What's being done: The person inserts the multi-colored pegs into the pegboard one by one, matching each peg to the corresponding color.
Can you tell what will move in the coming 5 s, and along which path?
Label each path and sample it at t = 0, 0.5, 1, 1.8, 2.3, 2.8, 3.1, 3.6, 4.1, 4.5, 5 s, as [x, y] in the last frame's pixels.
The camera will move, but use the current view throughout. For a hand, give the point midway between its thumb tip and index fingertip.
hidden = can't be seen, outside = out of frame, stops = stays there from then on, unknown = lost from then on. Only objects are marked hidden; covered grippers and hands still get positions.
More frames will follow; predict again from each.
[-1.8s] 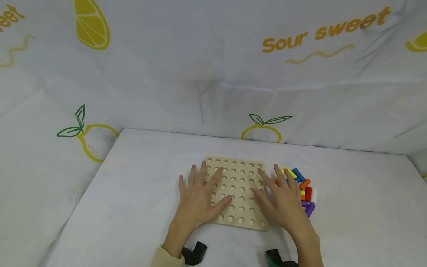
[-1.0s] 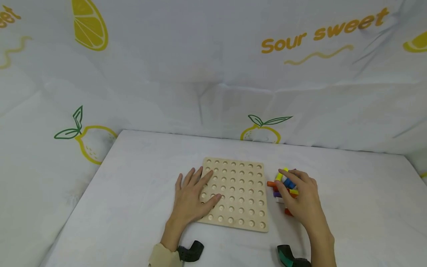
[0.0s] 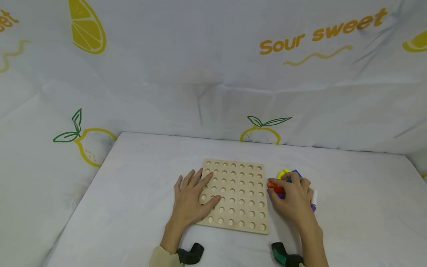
orange peg: [273, 185] [273, 185] [274, 180] [254, 159] [248, 160] [243, 161] stops
right hand: [275, 187] [274, 187] [274, 180] [257, 158] [251, 160] [246, 162] [246, 163] [246, 164] [251, 162] [290, 160] [323, 176]

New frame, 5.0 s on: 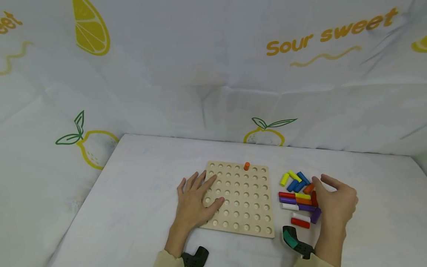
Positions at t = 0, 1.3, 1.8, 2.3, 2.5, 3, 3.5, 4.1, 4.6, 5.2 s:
orange peg: [309, 188] [310, 184] [309, 182] [305, 173] [301, 169] [289, 162] [270, 160] [257, 163] stops
right hand: [328, 178] [319, 183] [318, 183] [314, 175] [307, 170] [293, 163] [274, 161] [261, 164] stops

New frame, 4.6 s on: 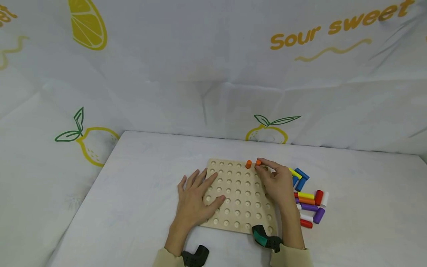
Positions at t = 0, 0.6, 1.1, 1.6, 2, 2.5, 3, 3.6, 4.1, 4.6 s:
right hand: [262, 164] [261, 164] [261, 165] [263, 164] [265, 164] [270, 169] [286, 192] [311, 210] [311, 206] [306, 201]

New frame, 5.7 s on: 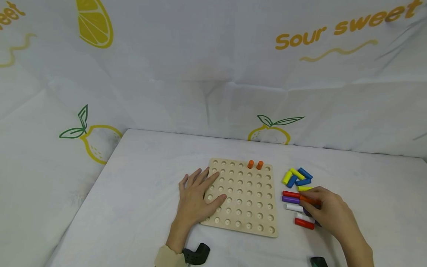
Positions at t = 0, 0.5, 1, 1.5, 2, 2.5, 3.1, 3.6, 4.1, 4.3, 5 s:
orange peg: [306, 199] [305, 197] [306, 192] [303, 184] [289, 164] [278, 159] [267, 162] stops
right hand: [306, 202] [309, 201] [311, 194] [307, 186] [294, 166] [282, 161] [272, 164] stops

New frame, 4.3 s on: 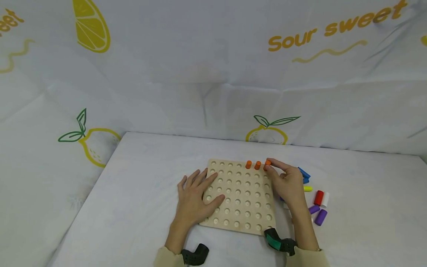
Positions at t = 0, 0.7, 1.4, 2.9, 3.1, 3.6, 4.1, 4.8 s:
right hand: [272, 164] [271, 165] [275, 167] [312, 172] [313, 173] [312, 175] [307, 174] [306, 171]

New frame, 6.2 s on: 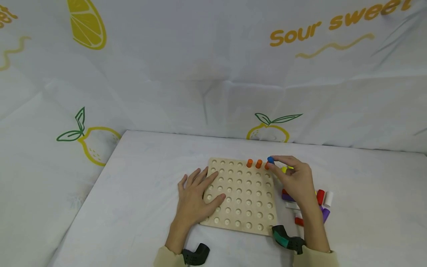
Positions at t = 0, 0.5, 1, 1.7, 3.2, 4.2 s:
blue peg: [271, 160] [255, 164] [251, 167] [250, 169] stops
right hand: [275, 163] [259, 166] [254, 170] [254, 171] [278, 168] [285, 173]

